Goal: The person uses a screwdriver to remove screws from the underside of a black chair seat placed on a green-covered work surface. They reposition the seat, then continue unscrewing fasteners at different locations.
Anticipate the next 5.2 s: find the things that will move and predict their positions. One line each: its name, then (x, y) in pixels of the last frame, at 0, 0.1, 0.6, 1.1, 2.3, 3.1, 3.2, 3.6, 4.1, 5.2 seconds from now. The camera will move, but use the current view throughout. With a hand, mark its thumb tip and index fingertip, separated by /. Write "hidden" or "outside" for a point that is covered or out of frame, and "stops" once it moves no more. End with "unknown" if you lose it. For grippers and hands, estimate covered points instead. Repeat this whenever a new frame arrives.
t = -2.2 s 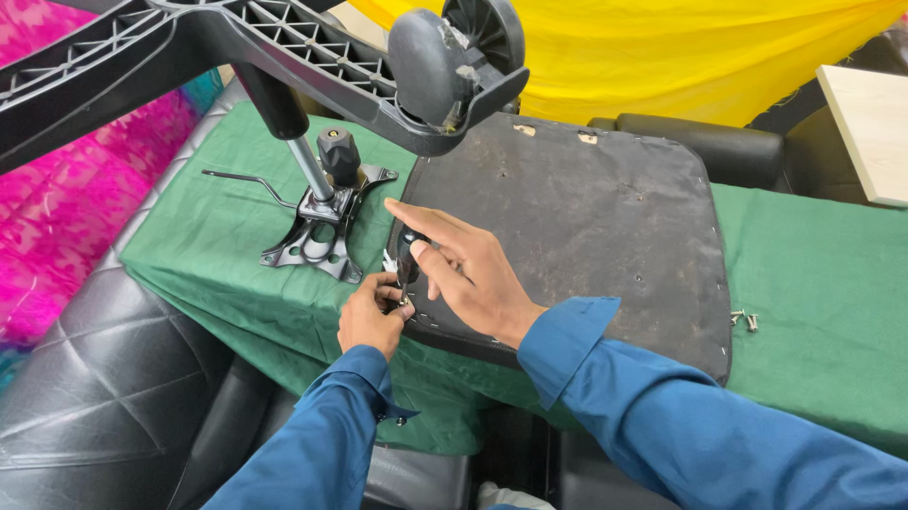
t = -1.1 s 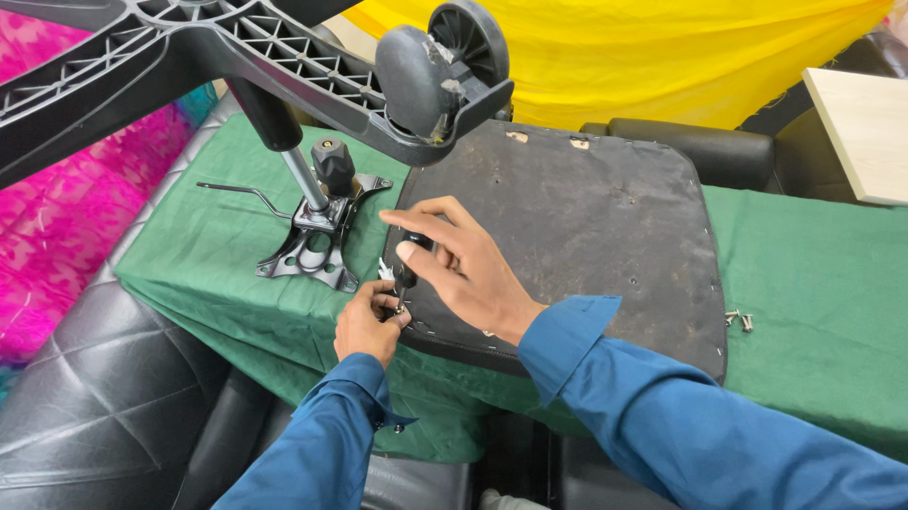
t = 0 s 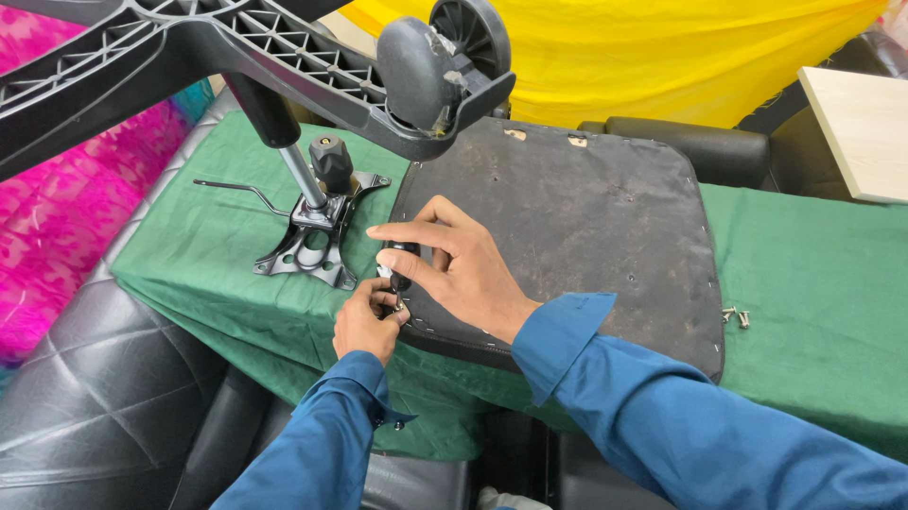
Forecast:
right hand: (386, 258)/(371, 232) (393, 256)/(375, 225) (396, 260)/(383, 233) (394, 257)/(377, 239) (392, 265)/(378, 237) (409, 257)/(382, 219) (404, 261)/(383, 221) stops

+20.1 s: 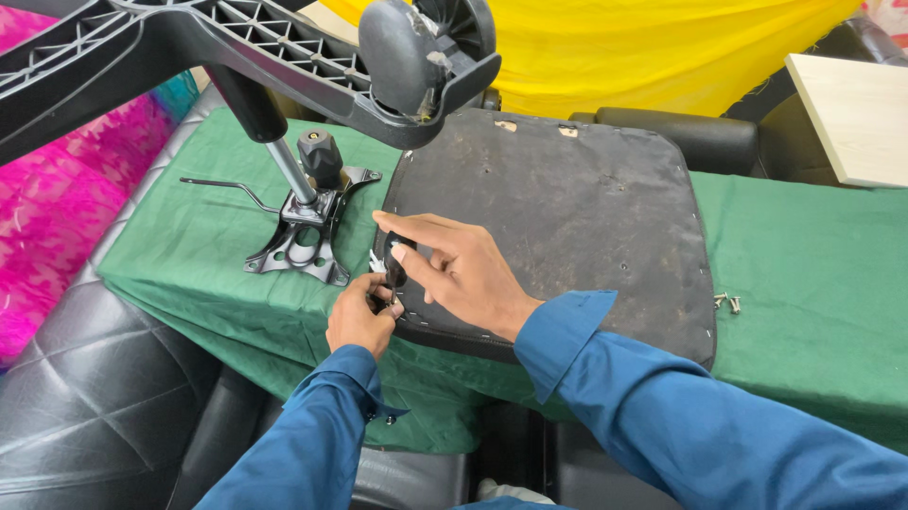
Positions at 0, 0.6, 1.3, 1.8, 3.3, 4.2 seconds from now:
black-handled screwdriver: (397, 265) (398, 265) (403, 261) (399, 257) (424, 248) (775, 265)
left hand: (400, 310)/(384, 280) (401, 310)/(387, 282) (400, 309)/(387, 282) (399, 309)/(386, 284) (400, 307)/(391, 279) (411, 292)/(393, 285)
right hand: (405, 257)/(384, 223) (397, 254)/(379, 233) (400, 258)/(382, 229) (383, 254)/(365, 228) (417, 233)/(431, 212) (750, 300)/(760, 310)

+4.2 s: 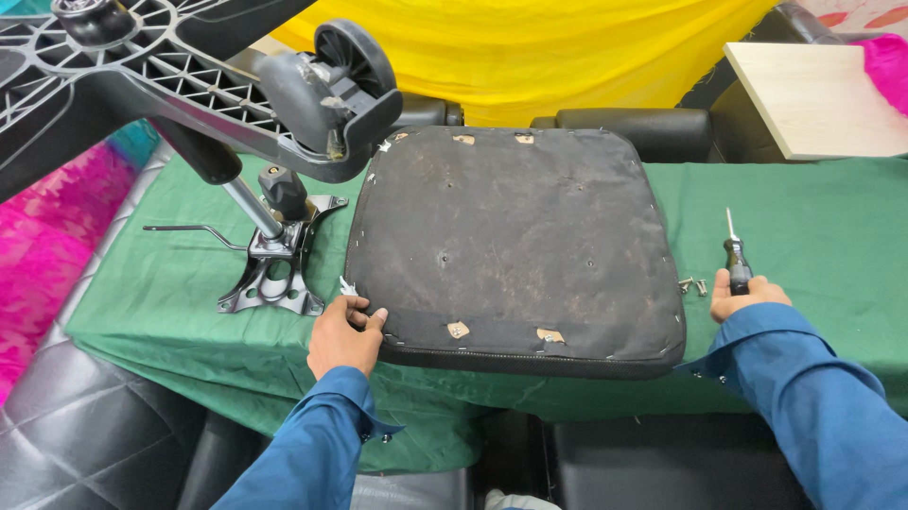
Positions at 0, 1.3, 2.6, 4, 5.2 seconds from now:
black chair seat: (512, 248) (511, 247) (514, 239) (535, 276) (565, 266)
left hand: (382, 315)/(364, 308) (390, 271)/(342, 245) (358, 227)/(343, 258) (429, 238)/(410, 226) (475, 213)/(443, 180)
right hand: (720, 291)/(730, 300) (631, 249)/(668, 243) (655, 237)/(685, 247) (705, 292)/(741, 303) (704, 356)/(665, 403)

